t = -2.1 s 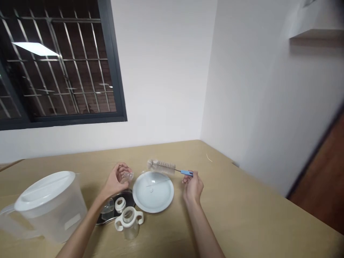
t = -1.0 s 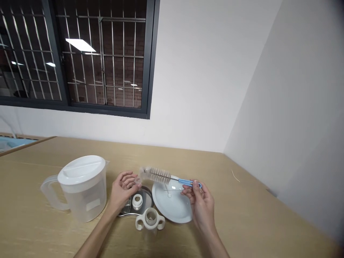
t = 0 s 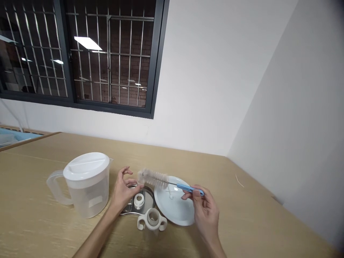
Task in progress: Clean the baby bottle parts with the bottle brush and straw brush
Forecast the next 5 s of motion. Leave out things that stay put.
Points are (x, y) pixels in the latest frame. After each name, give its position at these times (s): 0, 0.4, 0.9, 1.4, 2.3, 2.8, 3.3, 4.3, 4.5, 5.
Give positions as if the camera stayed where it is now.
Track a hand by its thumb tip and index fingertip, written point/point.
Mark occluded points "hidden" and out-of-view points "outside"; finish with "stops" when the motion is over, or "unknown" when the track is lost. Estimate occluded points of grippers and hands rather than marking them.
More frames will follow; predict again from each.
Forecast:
blue-handled bottle brush: (170, 183) (173, 182) (171, 183) (167, 186) (177, 181) (162, 187) (164, 187) (166, 185) (162, 187) (163, 187)
right hand: (194, 191)/(192, 187) (195, 191)/(193, 187) (192, 194)/(190, 189) (188, 197)/(185, 191) (198, 199)/(197, 191) (186, 204)/(182, 198) (187, 201)/(184, 195) (187, 202)/(184, 196) (185, 202)/(181, 196) (185, 204)/(181, 197)

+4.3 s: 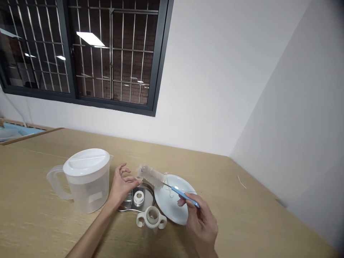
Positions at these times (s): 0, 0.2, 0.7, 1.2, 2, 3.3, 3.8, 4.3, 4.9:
blue-handled bottle brush: (166, 184) (162, 185) (163, 186) (163, 186) (172, 181) (178, 179) (178, 179) (178, 180) (169, 183)
left hand: (140, 179)/(126, 164) (140, 180)/(126, 164) (140, 181)/(126, 164) (140, 181)/(127, 164) (140, 180)/(127, 164) (139, 180)/(137, 170) (139, 183)/(139, 172) (140, 183)/(140, 177) (142, 183)/(137, 177)
right hand: (187, 202)/(185, 195) (185, 202)/(182, 196) (186, 203)/(182, 197) (185, 203)/(181, 196) (195, 200)/(193, 192) (198, 194)/(197, 189) (198, 194)/(197, 189) (198, 194)/(198, 189) (193, 198)/(192, 192)

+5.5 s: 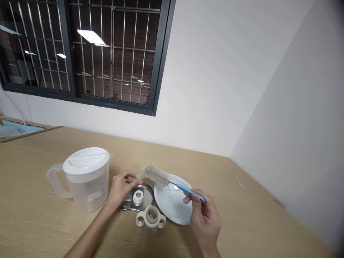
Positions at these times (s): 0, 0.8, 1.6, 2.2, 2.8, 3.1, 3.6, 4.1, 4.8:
blue-handled bottle brush: (171, 182) (170, 180) (169, 182) (172, 183) (173, 181) (179, 179) (175, 181) (175, 181) (170, 183)
clear silicone bottle nipple: (137, 178) (134, 172) (135, 172) (135, 171) (139, 174) (137, 175) (139, 179) stops
left hand: (142, 181)/(136, 178) (133, 170)/(134, 174) (135, 172)/(133, 174) (134, 172)/(133, 174) (140, 176)/(138, 176) (140, 176)/(136, 176) (143, 181)/(137, 179) stops
right hand: (194, 197)/(192, 191) (198, 195)/(196, 190) (195, 195)/(193, 191) (198, 198)/(196, 192) (196, 196)/(195, 191) (203, 193)/(202, 190) (193, 197)/(193, 191) stops

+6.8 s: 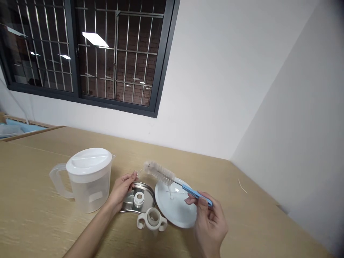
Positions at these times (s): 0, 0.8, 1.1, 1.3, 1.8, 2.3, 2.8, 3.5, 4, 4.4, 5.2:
blue-handled bottle brush: (176, 182) (174, 184) (189, 178) (192, 178) (191, 178) (191, 183) (211, 180) (201, 193) (198, 202) (210, 226) (212, 230)
clear silicone bottle nipple: (137, 174) (135, 172) (138, 178) (143, 191) (147, 198) stops
left hand: (137, 173)/(138, 180) (135, 171)/(135, 174) (143, 180)/(138, 176) (146, 194)/(143, 187) (147, 202)/(151, 194) (144, 183)/(140, 192) (144, 184)/(140, 192) (146, 187)/(141, 194) stops
right hand: (202, 198)/(200, 194) (199, 195)/(197, 191) (214, 194)/(212, 191) (218, 196)/(216, 191) (218, 195)/(216, 191) (220, 193)/(215, 192) (238, 196)/(233, 197) (217, 202)/(217, 204) (214, 222)/(214, 221) outside/(227, 256) (209, 197)/(203, 195)

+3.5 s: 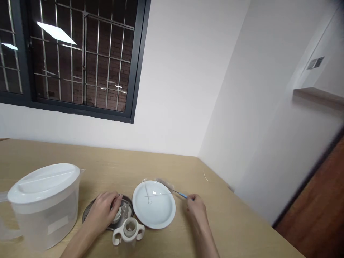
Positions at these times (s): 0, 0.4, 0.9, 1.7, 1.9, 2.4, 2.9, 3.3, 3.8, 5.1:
blue-handled bottle brush: (175, 191) (173, 200) (183, 220) (185, 223) stops
thin wire straw brush: (159, 195) (159, 195) (159, 195) (159, 195) (160, 195) (171, 187) (184, 190) (187, 187) (189, 185) (191, 184)
left hand: (122, 197)/(116, 206) (121, 197)/(116, 206) (121, 198)/(116, 207) (122, 197)/(116, 206) (122, 197)/(116, 207) (121, 196)/(121, 197) (126, 186)/(121, 197) (148, 178)/(141, 178) (151, 180)/(147, 183) (155, 177)/(149, 183)
right hand: (187, 196)/(187, 198) (185, 215)/(186, 214) (195, 245)/(196, 241) (181, 193)/(176, 193) (179, 192)/(176, 195) (187, 180)/(186, 184) (200, 185)/(196, 188) (201, 186)/(196, 188) (202, 185)/(198, 188) (203, 186)/(199, 187)

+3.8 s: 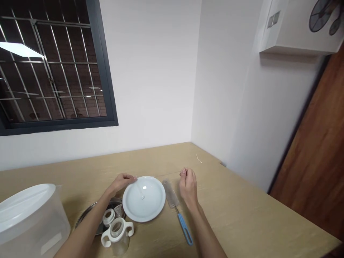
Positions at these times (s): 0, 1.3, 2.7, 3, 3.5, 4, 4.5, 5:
thin wire straw brush: (168, 174) (169, 173) (104, 176) (103, 180) (101, 181) (101, 185) (100, 191) (101, 193)
clear straw with round end: (139, 188) (138, 186) (103, 197) (105, 198) (105, 199) stops
left hand: (137, 178)/(135, 181) (138, 174)/(135, 181) (102, 199)/(100, 191) (103, 200)/(101, 192) (103, 200)/(102, 191) (106, 201)/(106, 192) stops
right hand: (184, 171)/(181, 174) (185, 171)/(183, 173) (115, 159)/(114, 160) (112, 160)/(112, 163) (109, 163)/(109, 165) (103, 167)/(103, 171) (98, 171)/(97, 176) (99, 175)/(97, 180)

